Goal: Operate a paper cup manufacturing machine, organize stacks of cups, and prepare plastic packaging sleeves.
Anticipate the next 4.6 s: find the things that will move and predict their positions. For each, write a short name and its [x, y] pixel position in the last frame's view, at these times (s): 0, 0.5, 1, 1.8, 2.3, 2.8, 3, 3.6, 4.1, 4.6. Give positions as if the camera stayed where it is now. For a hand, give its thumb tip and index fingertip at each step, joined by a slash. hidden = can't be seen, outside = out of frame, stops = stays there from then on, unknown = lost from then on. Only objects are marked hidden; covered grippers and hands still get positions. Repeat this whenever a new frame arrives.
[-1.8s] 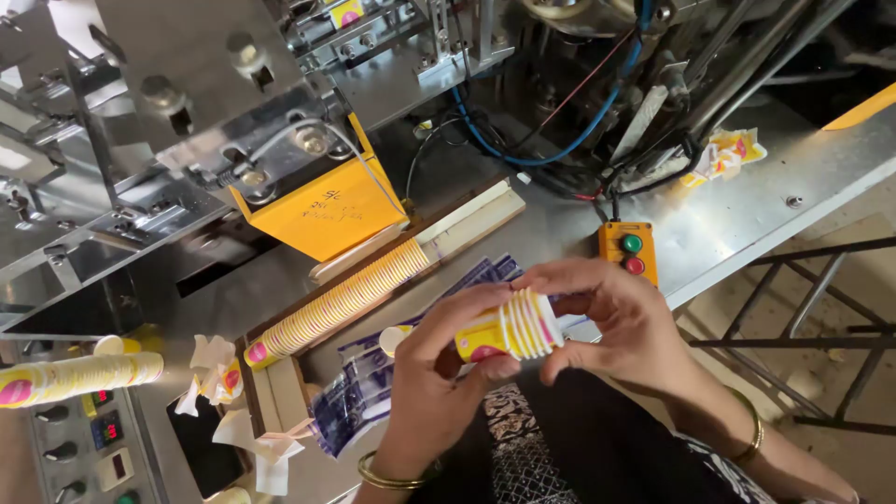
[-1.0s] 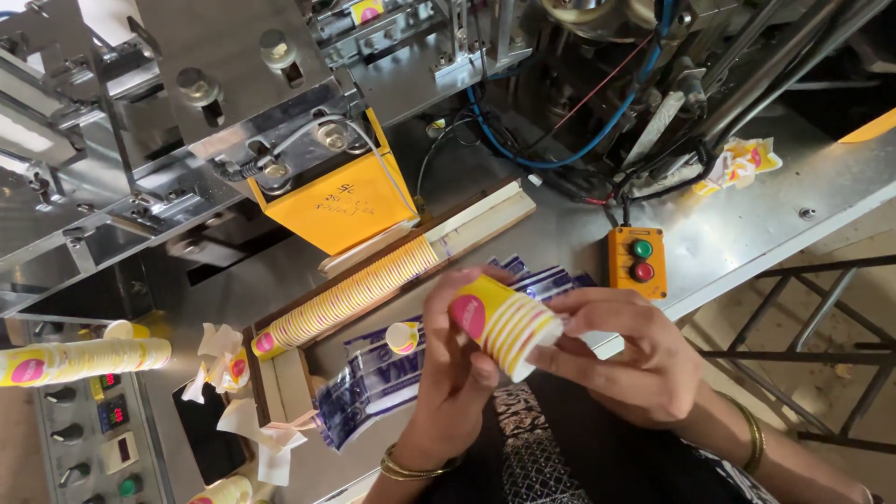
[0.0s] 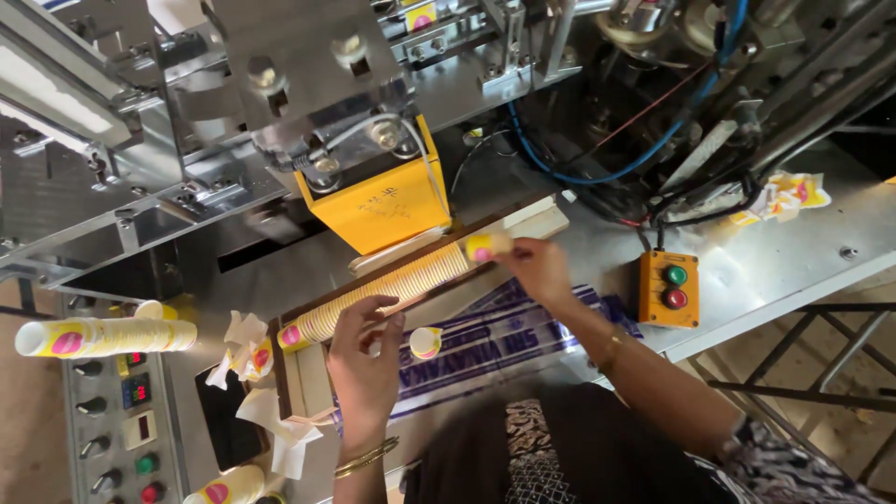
short stack of yellow paper cups: [487, 248] [459, 255] [457, 254] [485, 297] [492, 293] [482, 282] stops
long stack of yellow paper cups: [372, 294] [357, 297] [357, 301] [359, 305] [351, 303] stops
single yellow paper cup: [426, 342] [426, 342] [426, 342] [426, 342] [429, 340] [231, 338] outside [47, 315] [15, 335] [15, 335]
clear plastic sleeve with blue print: [483, 350] [483, 350] [483, 350] [483, 350] [483, 350] [483, 350] [483, 350] [483, 350] [493, 333] [485, 334]
left hand: [400, 314]/[391, 299] [401, 302]/[388, 281] [439, 285]/[418, 255] [442, 291]/[432, 260] [427, 330]/[417, 301] [225, 350]/[219, 325] [39, 348]/outside [88, 311]/[48, 287] [453, 374]/[455, 345] [486, 352]/[477, 313]
right hand: [498, 254]/[505, 247] [474, 262]/[470, 231] [445, 286]/[432, 250] [478, 307]/[480, 259] [511, 285]/[508, 265] [542, 310]/[537, 292] [541, 323]/[538, 305] [521, 352]/[517, 316] [523, 354]/[514, 343] [502, 341]/[501, 327]

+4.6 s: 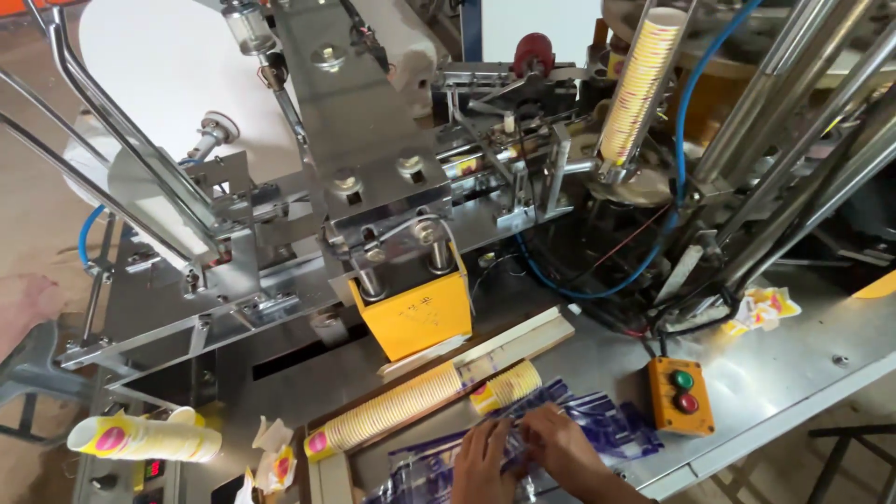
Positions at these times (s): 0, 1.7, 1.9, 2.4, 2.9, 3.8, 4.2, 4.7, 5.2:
clear plastic sleeve with blue print: [515, 445] outside outside outside [489, 496] [572, 497] outside outside outside
right hand: [531, 453]/[530, 437] [479, 503]/[457, 459] [501, 454]/[478, 393] outside [587, 475]/[576, 467] [667, 460]/[665, 466] outside outside outside

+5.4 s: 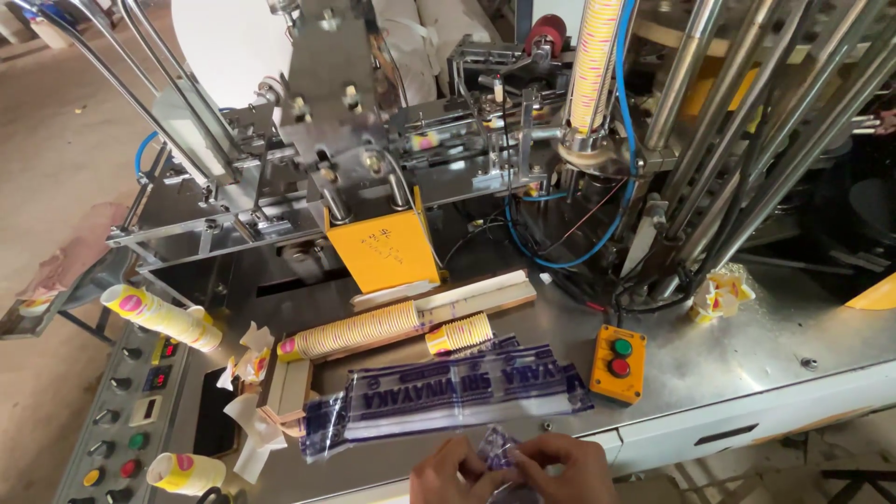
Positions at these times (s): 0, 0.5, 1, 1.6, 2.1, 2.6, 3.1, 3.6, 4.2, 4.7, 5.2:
long stack of yellow paper cups: [349, 333] [349, 333] [349, 333] [349, 333] [349, 333] [349, 333] [349, 333] [353, 331] [361, 325] [359, 360] [356, 402]
clear plastic sleeve with blue print: [500, 455] [498, 461] [445, 440] [412, 423] [411, 447] [394, 440] [497, 410] [438, 390] [456, 372] [438, 376] [434, 345]
left hand: [501, 474]/[475, 464] [486, 439]/[487, 426] [423, 398]/[414, 404] [383, 403]/[385, 367] [399, 415]/[397, 411] [386, 390]/[379, 389] [369, 402]/[364, 381] [294, 375]/[299, 339] unknown
right hand: [518, 459]/[519, 446] [502, 441]/[505, 430] [473, 439]/[469, 438] [440, 400]/[441, 384] [428, 417]/[429, 403] [435, 445]/[432, 448] [571, 351]/[558, 341] [406, 332]/[406, 342] [442, 348]/[446, 366] [480, 333]/[472, 327] [422, 284]/[438, 283]

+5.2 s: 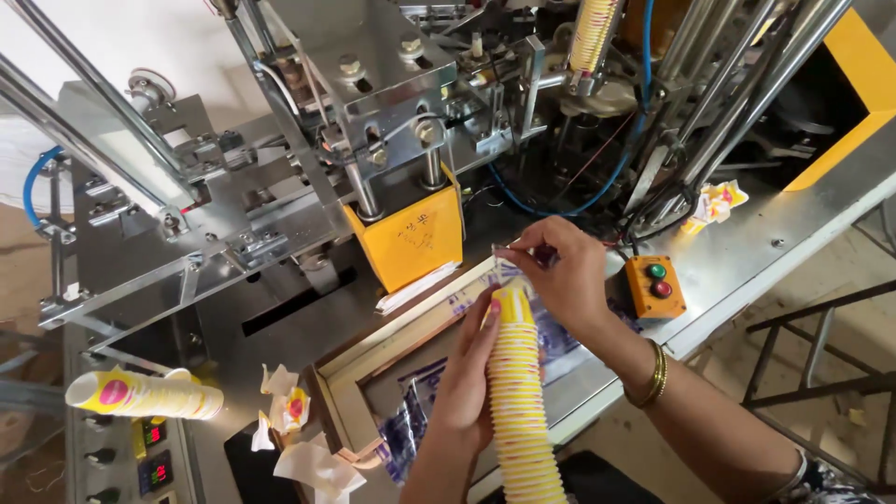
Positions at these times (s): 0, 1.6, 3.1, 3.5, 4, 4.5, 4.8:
long stack of yellow paper cups: [518, 399] hidden hidden hidden hidden [618, 452] [604, 440]
clear plastic sleeve with blue print: [539, 315] [612, 397] [576, 460] [568, 436] [586, 444] [594, 443] [581, 438]
right hand: [502, 255]/[522, 249] [647, 413]/[663, 409] [587, 443]/[584, 429] [581, 438]/[583, 426] [585, 419]/[590, 407] [609, 438]/[618, 427] [631, 441]/[626, 435]

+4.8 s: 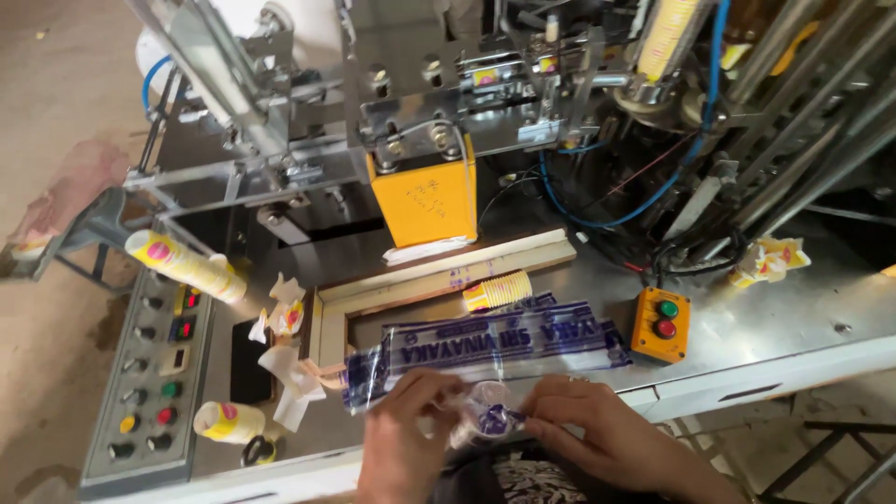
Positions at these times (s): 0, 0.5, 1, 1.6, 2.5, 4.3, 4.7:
short stack of yellow paper cups: [497, 291] [497, 291] [497, 291] [487, 290] [348, 297] hidden hidden
long stack of yellow paper cups: [487, 414] outside hidden hidden hidden hidden hidden
clear plastic sleeve with blue print: [487, 414] outside hidden hidden hidden hidden hidden
long stack of yellow paper cups: [666, 38] [666, 38] [666, 38] [666, 38] [666, 38] outside outside
left hand: [464, 410]/[461, 381] outside outside/[291, 488] [460, 303]/[463, 278] [326, 334]/[302, 306] outside [614, 76]/outside
right hand: [529, 433]/[530, 428] [615, 481]/[599, 477] [518, 353]/[524, 328] [522, 285]/[521, 283] [385, 320]/[389, 295] unknown

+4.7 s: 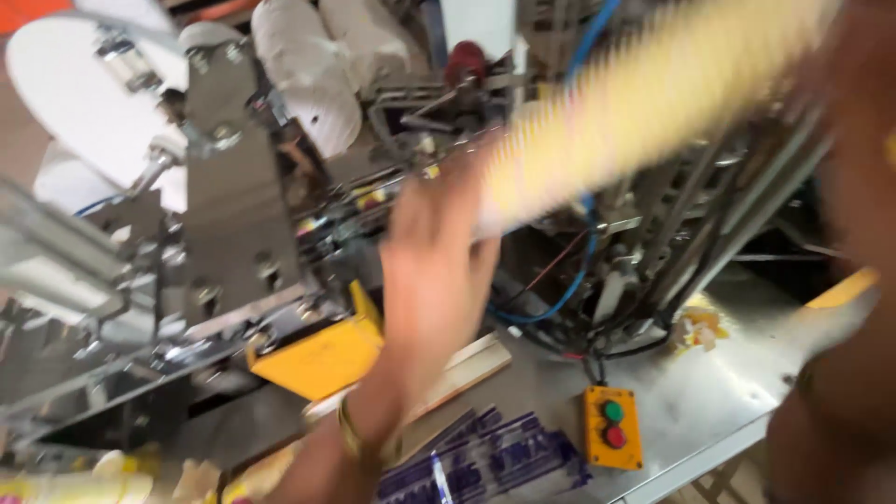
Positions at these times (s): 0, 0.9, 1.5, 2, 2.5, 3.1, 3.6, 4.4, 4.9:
short stack of yellow paper cups: hidden [274, 464] [254, 464] [266, 464] stops
long stack of yellow paper cups: [644, 105] [387, 403] [378, 407] [373, 413] [342, 429] [341, 424] [338, 431] [339, 424] [347, 418]
small stack of yellow paper cups: hidden hidden hidden hidden [407, 388] [483, 392] [415, 394] [514, 374] [515, 374]
left hand: [486, 234]/[480, 154] [352, 425]/[358, 396] [334, 450]/[320, 411] [369, 432]/[350, 408] [397, 412]/[380, 385] [396, 468]/[393, 456] [382, 418]/[373, 402] [386, 409]/[376, 388] outside/[432, 499]
right hand: [774, 208]/[767, 216] [441, 383]/[440, 353] [431, 393]/[425, 364] [403, 414]/[393, 379] [422, 407]/[412, 370] [481, 406]/[481, 367] [418, 412]/[409, 376] [515, 386]/[518, 355] [492, 444]/[494, 420]

